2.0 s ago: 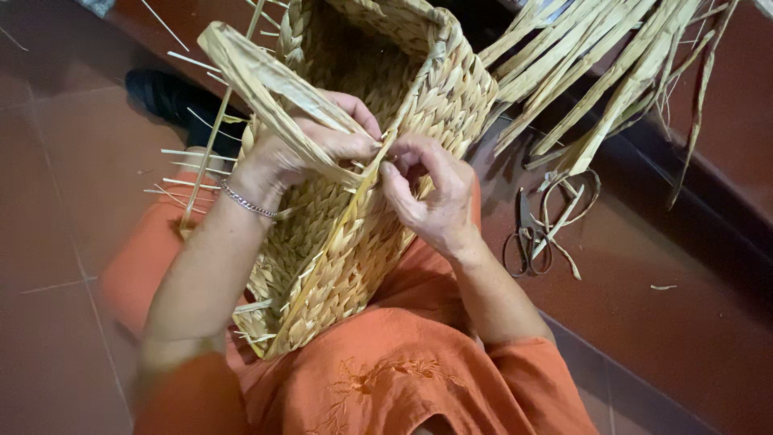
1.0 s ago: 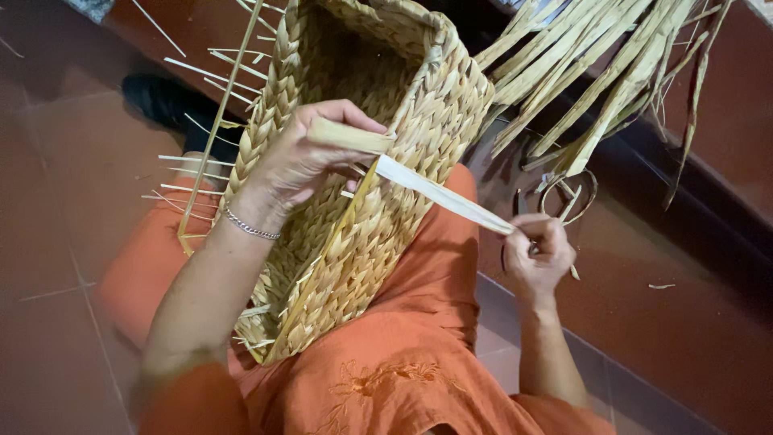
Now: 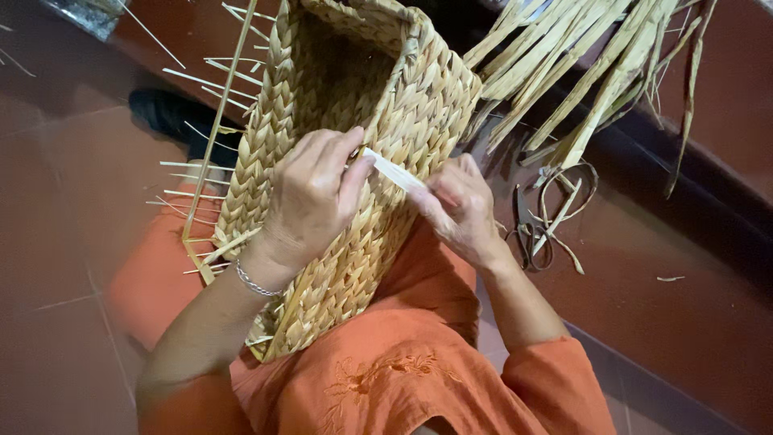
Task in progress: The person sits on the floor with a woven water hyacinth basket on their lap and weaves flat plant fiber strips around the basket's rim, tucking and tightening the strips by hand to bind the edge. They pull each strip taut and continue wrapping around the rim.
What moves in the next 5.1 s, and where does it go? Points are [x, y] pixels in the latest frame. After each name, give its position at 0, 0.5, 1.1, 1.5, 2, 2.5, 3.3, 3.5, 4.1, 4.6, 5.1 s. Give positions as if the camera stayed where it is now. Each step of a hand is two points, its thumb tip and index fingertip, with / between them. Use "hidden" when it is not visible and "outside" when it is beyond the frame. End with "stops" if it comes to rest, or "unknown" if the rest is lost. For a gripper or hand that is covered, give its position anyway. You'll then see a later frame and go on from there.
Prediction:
flat pale fiber strip: [429, 196] [405, 231] [412, 246] [289, 196] [225, 91] [213, 67] [196, 63] [221, 71] [225, 71] [286, 127] [377, 166]
left hand: [367, 159]/[358, 130] [361, 163]/[358, 152] [369, 184]/[370, 145] [349, 141]/[342, 138] [263, 80]/[269, 78] [156, 42]/[117, 8] [278, 113]/[287, 111] [341, 150]/[343, 134] [345, 151]/[350, 127] [351, 149]/[356, 137] [350, 160]/[359, 136]
right hand: [414, 196]/[425, 193] [394, 226]/[418, 245] [410, 253]/[420, 277] [382, 175]/[373, 151] [376, 147]/[364, 111] [377, 151]/[394, 124] [388, 171]/[368, 153] [393, 172]/[370, 154] [372, 168]/[382, 155] [430, 184]/[428, 187] [496, 216]/[506, 220]

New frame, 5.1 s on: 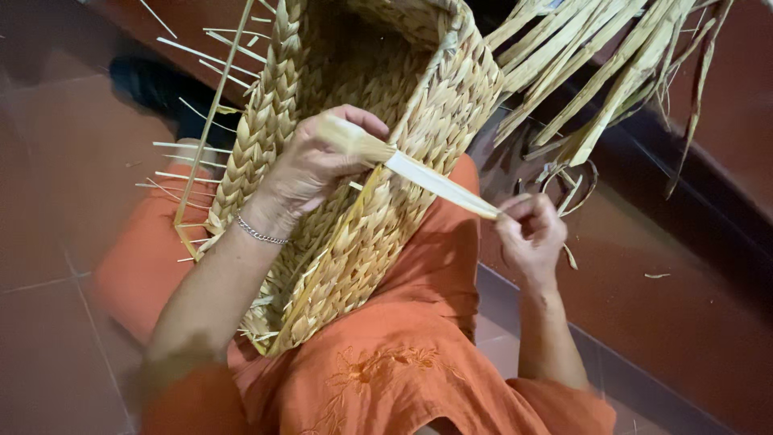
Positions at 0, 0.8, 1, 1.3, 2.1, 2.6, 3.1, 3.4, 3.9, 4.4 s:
flat pale fiber strip: [393, 161] [455, 196] [441, 201] [409, 217] [405, 238] [293, 190] [215, 95] [237, 102] [202, 96] [214, 98]
left hand: [372, 157]/[380, 131] [391, 150]/[383, 153] [394, 149]/[382, 151] [389, 148]/[375, 157] [379, 201]/[375, 138] [338, 131]/[348, 125] [241, 93]/[247, 82] [214, 81]/[146, 55] [182, 77]/[187, 80] [333, 154]/[339, 147]
right hand: [504, 215]/[513, 219] [486, 207]/[486, 184] [426, 198]/[434, 191] [397, 212]/[422, 228] [394, 246]/[403, 251] [399, 159]/[390, 128] [394, 169]/[399, 127] [395, 183]/[387, 168] [402, 178]/[384, 167] [405, 182]/[386, 169]

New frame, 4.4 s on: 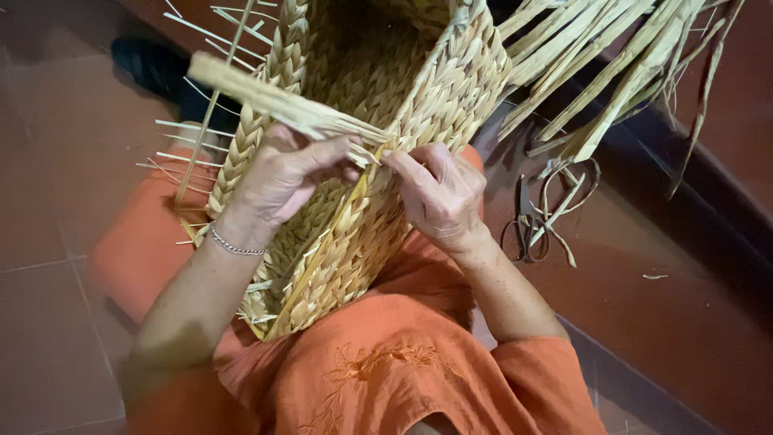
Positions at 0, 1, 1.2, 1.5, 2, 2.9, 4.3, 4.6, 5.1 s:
flat pale fiber strip: [217, 73] [209, 72] [213, 73] [208, 81] [300, 118] [437, 194] [422, 215] [386, 229] [266, 159]
left hand: [338, 136]/[343, 130] [359, 157]/[369, 133] [360, 149]/[362, 130] [360, 153]/[363, 135] [362, 152]/[370, 139] [374, 162]/[379, 134] [380, 187]/[372, 138] [379, 165]/[371, 149] [356, 134]/[355, 115]
right hand: [409, 168]/[391, 153] [382, 169]/[393, 152] [381, 169]/[393, 154] [380, 161]/[392, 154] [443, 187]/[454, 197] [505, 226]/[510, 214] [421, 219]/[433, 241] [414, 219]/[412, 227] [383, 151]/[389, 110]

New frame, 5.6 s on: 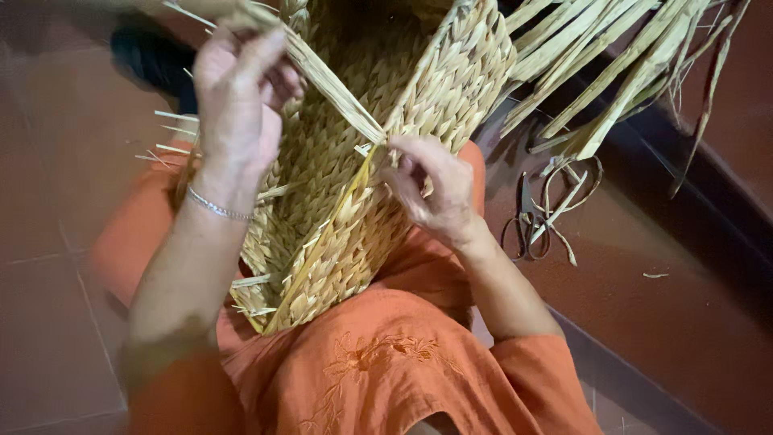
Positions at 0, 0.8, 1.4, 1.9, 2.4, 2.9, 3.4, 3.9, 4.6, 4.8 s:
flat pale fiber strip: [272, 24] [212, 43] [253, 53] [250, 59] [280, 80] [393, 163] [440, 189] [424, 211] [414, 233] [383, 253]
left hand: [274, 36]/[264, 24] [165, 20]/outside [355, 144]/[351, 115] [359, 142]/[365, 117] [360, 143]/[365, 124] [365, 160]/[371, 138] [366, 152]/[368, 145] [378, 151]/[368, 152] [375, 215]/[367, 144] [385, 204]/[376, 161]
right hand: [388, 165]/[394, 133] [380, 176]/[388, 150] [370, 176]/[385, 151] [380, 160]/[390, 146] [420, 166]/[422, 176] [499, 205]/[502, 208] [496, 197]/[507, 180] [411, 200]/[436, 211] [416, 236]/[437, 251] [371, 280]/[407, 275]

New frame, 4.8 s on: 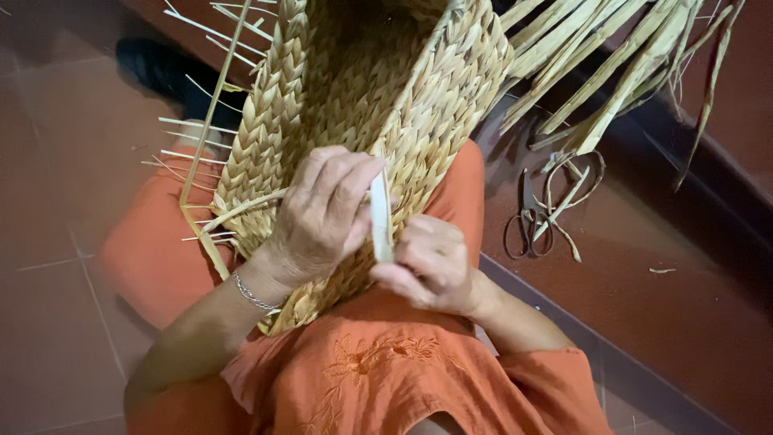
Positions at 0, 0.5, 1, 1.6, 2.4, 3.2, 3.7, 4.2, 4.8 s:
flat pale fiber strip: [384, 248] [238, 147] [246, 69] [226, 94] [301, 91] [284, 124] [391, 185] [430, 204] [395, 226]
left hand: [386, 200]/[376, 156] [308, 124]/[331, 129] [240, 67]/[177, 29] [201, 87]/[214, 76] [369, 162]/[365, 131] [357, 164]/[358, 144] [355, 170]/[360, 147] [359, 175]/[361, 151] [357, 182]/[352, 175]
right hand: [373, 274]/[409, 270] [385, 143]/[382, 111] [380, 165]/[402, 113] [383, 169]/[409, 158] [389, 167]/[412, 165] [384, 175]/[390, 170] [470, 220]/[479, 217] [470, 224]/[472, 202] [391, 225]/[411, 237]

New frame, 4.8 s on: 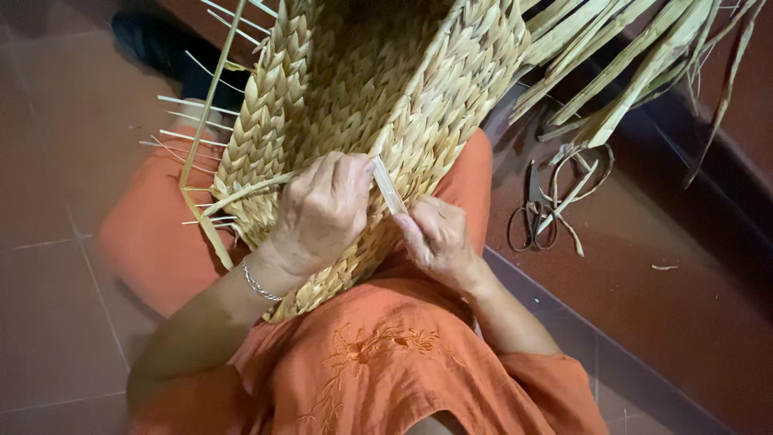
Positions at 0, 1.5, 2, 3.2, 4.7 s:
woven water hyacinth basket: [365, 121] [360, 107] stops
flat pale fiber strip: [402, 217] [255, 65] [244, 62] [298, 76] [346, 94]
left hand: [365, 171]/[360, 164] [213, 41]/outside [223, 50]/[242, 61] [359, 117]/[358, 85] [361, 150]/[358, 104]
right hand: [397, 216]/[417, 229] [396, 124]/[416, 124] [388, 123]/[411, 130] [378, 134]/[392, 120] [438, 138]/[440, 144]

